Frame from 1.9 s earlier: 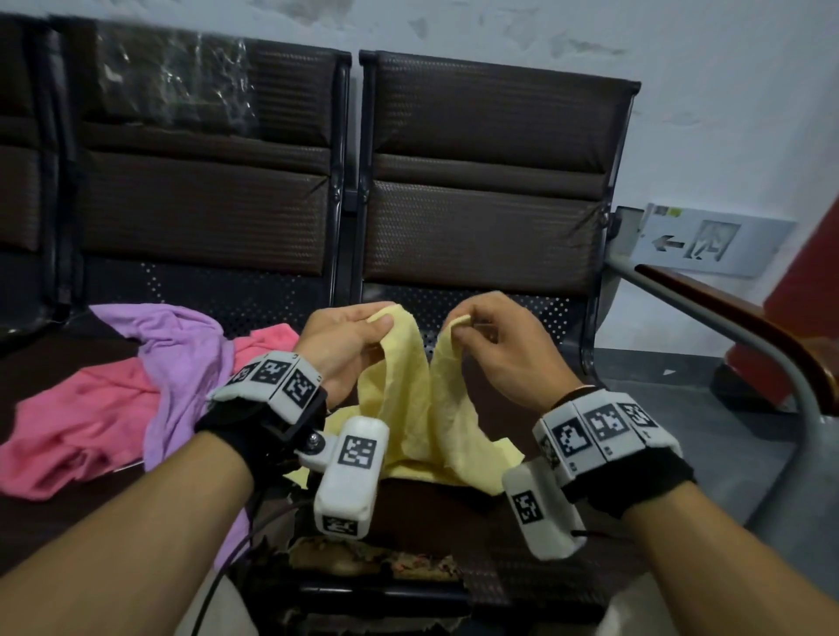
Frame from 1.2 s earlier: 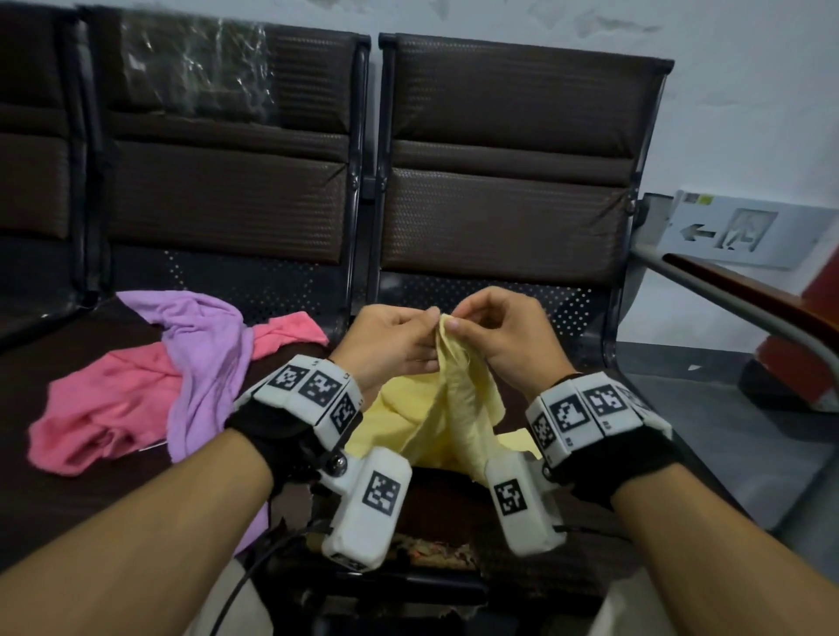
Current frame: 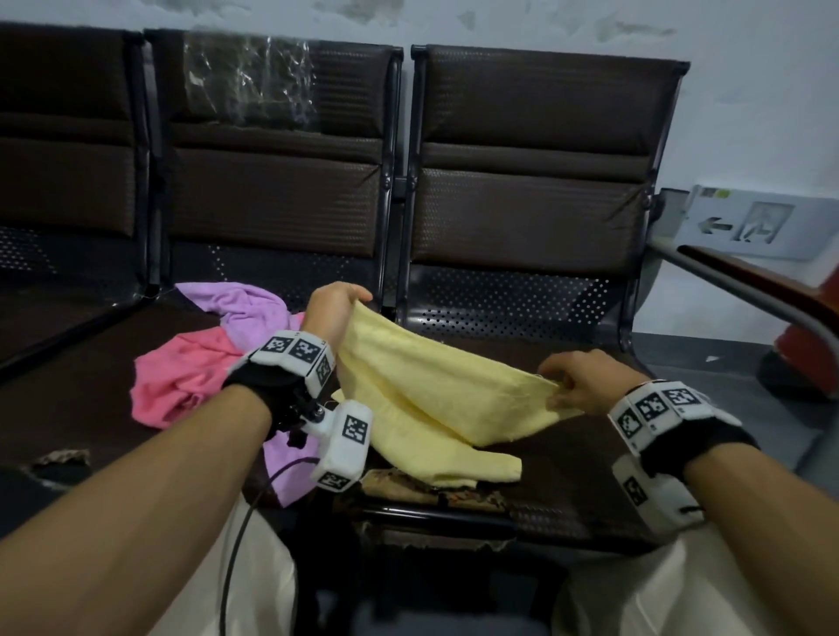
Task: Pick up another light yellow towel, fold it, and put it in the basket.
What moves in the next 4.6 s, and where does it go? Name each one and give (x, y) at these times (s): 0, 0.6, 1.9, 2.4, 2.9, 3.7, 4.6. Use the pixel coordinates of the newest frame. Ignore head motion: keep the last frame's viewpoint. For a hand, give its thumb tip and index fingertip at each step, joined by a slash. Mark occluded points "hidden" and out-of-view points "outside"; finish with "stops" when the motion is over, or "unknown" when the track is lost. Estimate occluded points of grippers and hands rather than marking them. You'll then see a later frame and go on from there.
light yellow towel: (439, 397) (442, 384) (464, 361) (460, 380) (463, 376) (459, 378) (465, 291)
left hand: (357, 298)/(376, 299) (362, 306)/(354, 313) (392, 261)/(392, 285) (417, 297)/(425, 310) (459, 303)/(467, 311) (438, 295)/(450, 310) (404, 163)/(417, 176)
right hand: (546, 403)/(539, 377) (573, 291)/(581, 302) (551, 287)/(545, 281) (493, 332)/(487, 330) (459, 327)/(469, 321) (470, 358)/(485, 341) (530, 162)/(551, 168)

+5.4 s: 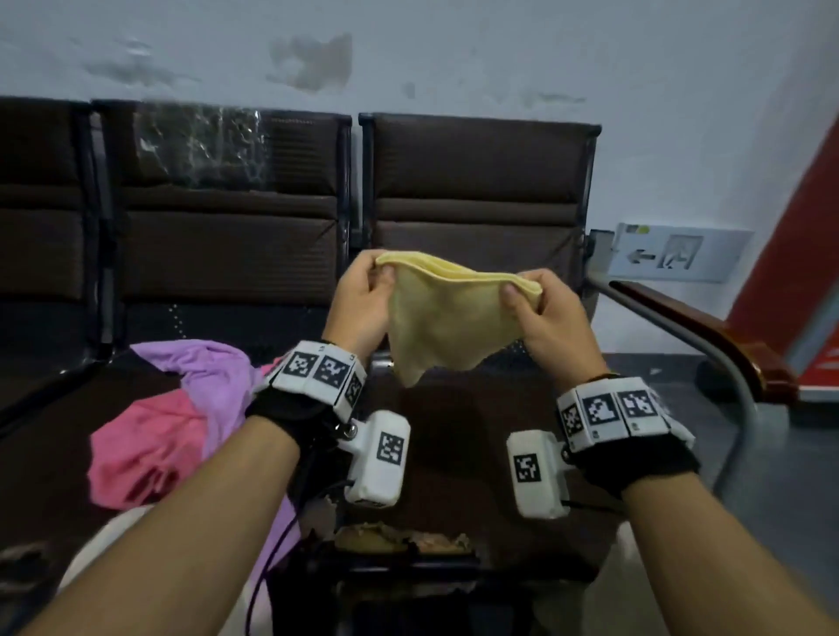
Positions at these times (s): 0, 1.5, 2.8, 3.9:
light yellow towel: (448, 308) (453, 463) (456, 475) outside
left hand: (389, 271)/(404, 271) (446, 510)/(439, 488) (426, 469)/(426, 459) (730, 451)/(719, 438)
right hand: (503, 290)/(507, 294) (494, 502)/(472, 499) (480, 452)/(508, 449) outside

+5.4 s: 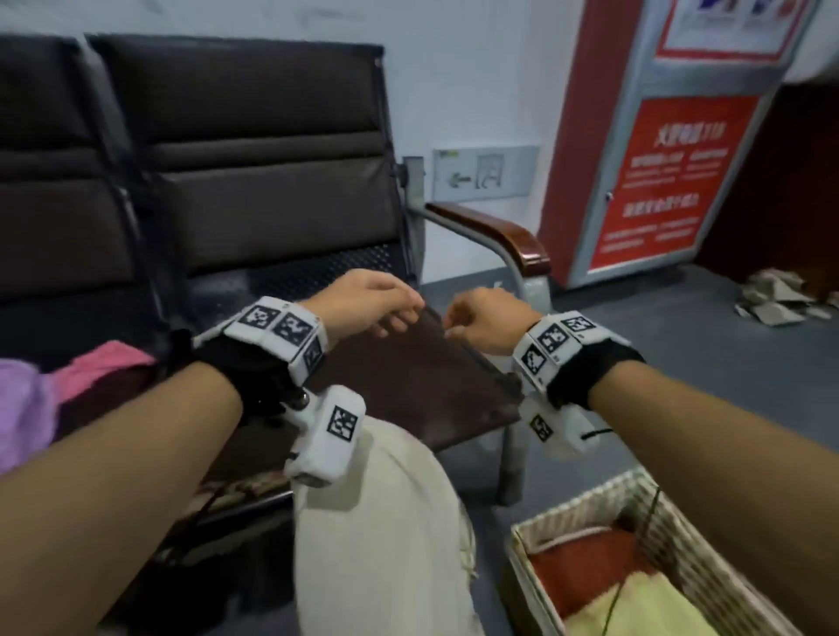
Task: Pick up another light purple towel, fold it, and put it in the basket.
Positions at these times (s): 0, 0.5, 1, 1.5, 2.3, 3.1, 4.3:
light purple towel: (21, 413) (21, 413) outside (106, 365) (236, 368) (277, 352) (263, 390)
left hand: (412, 298)/(419, 307) (86, 412)/(107, 406) (39, 483)/(51, 476) (96, 331)/(90, 339) (200, 289)/(187, 306) (147, 354)/(171, 356) (203, 371)/(199, 383)
right hand: (444, 334)/(442, 333) (162, 375)/(166, 374) (28, 511)/(84, 492) (112, 324)/(97, 332) (260, 308)/(262, 312) (304, 252)/(290, 259) (329, 402)/(338, 395)

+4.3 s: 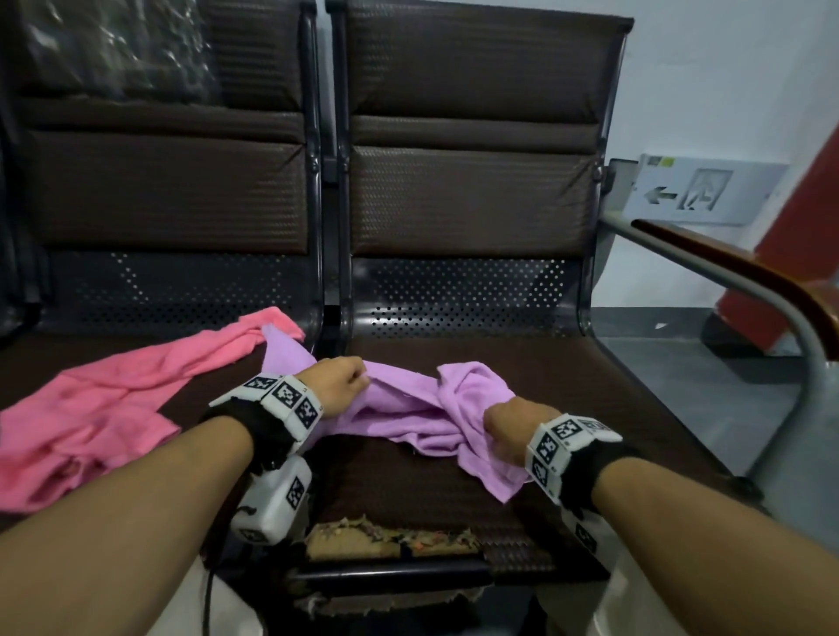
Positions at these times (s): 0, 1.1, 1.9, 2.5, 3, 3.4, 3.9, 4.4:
light purple towel: (419, 409) (387, 385) (418, 416) (420, 410) (429, 415) (394, 396) (399, 421) (395, 417)
left hand: (367, 373)/(359, 386) (342, 354)/(351, 340) (366, 331)/(351, 344) (398, 337)/(399, 337) (405, 329)/(408, 343) (287, 302)/(299, 300) (234, 304)/(249, 302) (251, 293)/(269, 296)
right hand: (494, 447)/(499, 438) (443, 289)/(444, 318) (453, 356)/(458, 357) (412, 345)/(424, 343) (409, 354)/(439, 355) (466, 398)/(494, 383) (510, 369)/(516, 365) (523, 375)/(525, 394)

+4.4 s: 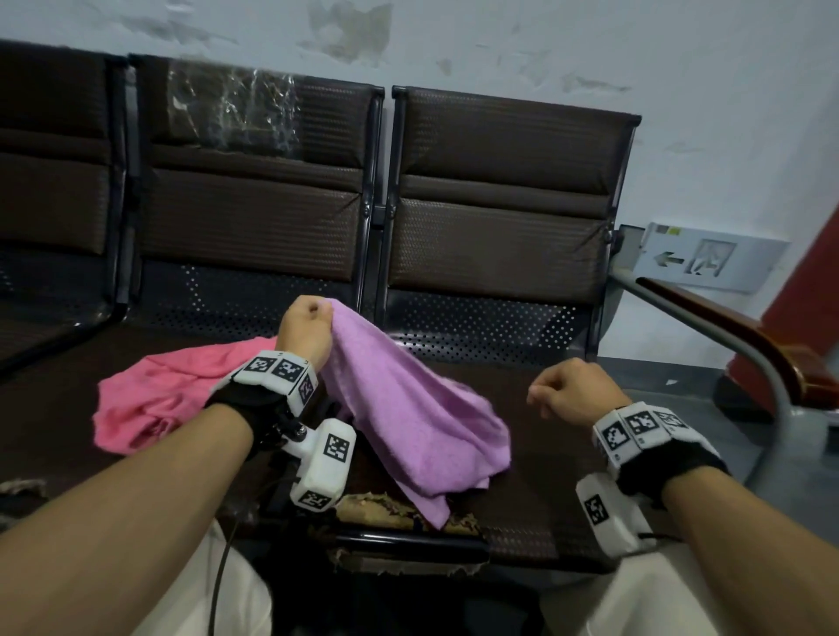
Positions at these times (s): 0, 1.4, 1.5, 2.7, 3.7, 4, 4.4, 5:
light purple towel: (419, 413) (413, 406) (411, 412) (467, 332) (466, 460) (460, 450) (463, 453) (459, 466)
left hand: (323, 302)/(334, 306) (290, 315)/(295, 318) (290, 312)/(295, 317) (278, 132)/(285, 143) (435, 334)/(434, 339) (445, 341)/(445, 342) (447, 338)/(448, 347) (426, 355)/(425, 352)
right hand: (527, 391)/(528, 406) (517, 378)/(521, 391) (517, 407)/(533, 422) (644, 182)/(650, 195) (481, 359)/(475, 359) (447, 347)/(451, 352) (447, 345)/(454, 351) (499, 375)/(499, 364)

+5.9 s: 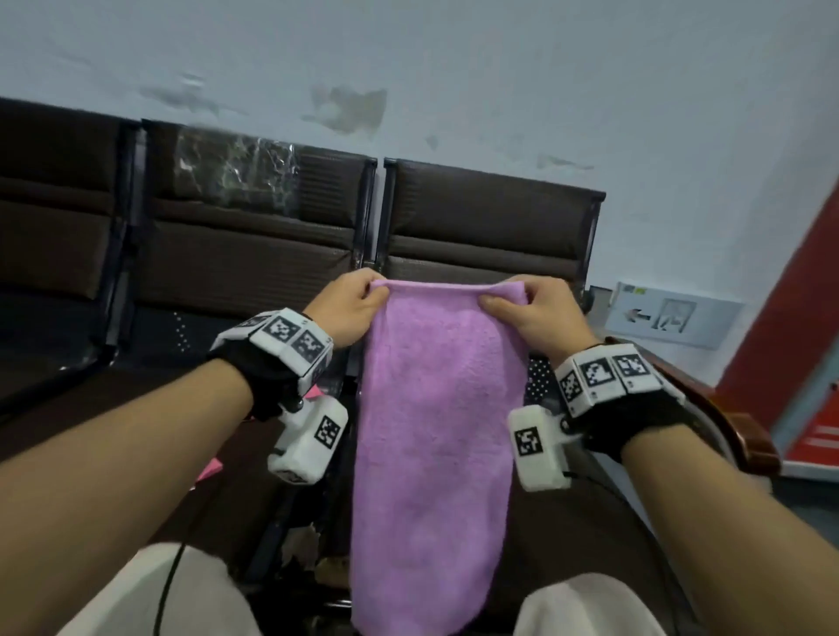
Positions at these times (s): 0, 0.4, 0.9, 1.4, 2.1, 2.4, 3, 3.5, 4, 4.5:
light purple towel: (435, 446) (451, 345) (450, 547) (443, 529) (445, 516) (445, 522) (443, 506) (446, 534) (452, 513) (646, 461)
left hand: (383, 287)/(387, 293) (414, 273)/(419, 275) (407, 492)/(411, 497) (405, 471)/(402, 458) (413, 540)/(403, 537) (412, 505)/(411, 506) (416, 480)/(414, 468) (413, 517)/(413, 502) (433, 537)/(424, 521) (624, 466)/(604, 421)
right hand: (479, 298)/(485, 302) (503, 302)/(503, 306) (473, 506)/(480, 508) (479, 474)/(480, 459) (488, 533)/(484, 536) (481, 559)/(470, 519) (470, 499)/(464, 473) (475, 527)/(461, 502) (476, 500)/(471, 471) (706, 507)/(702, 467)

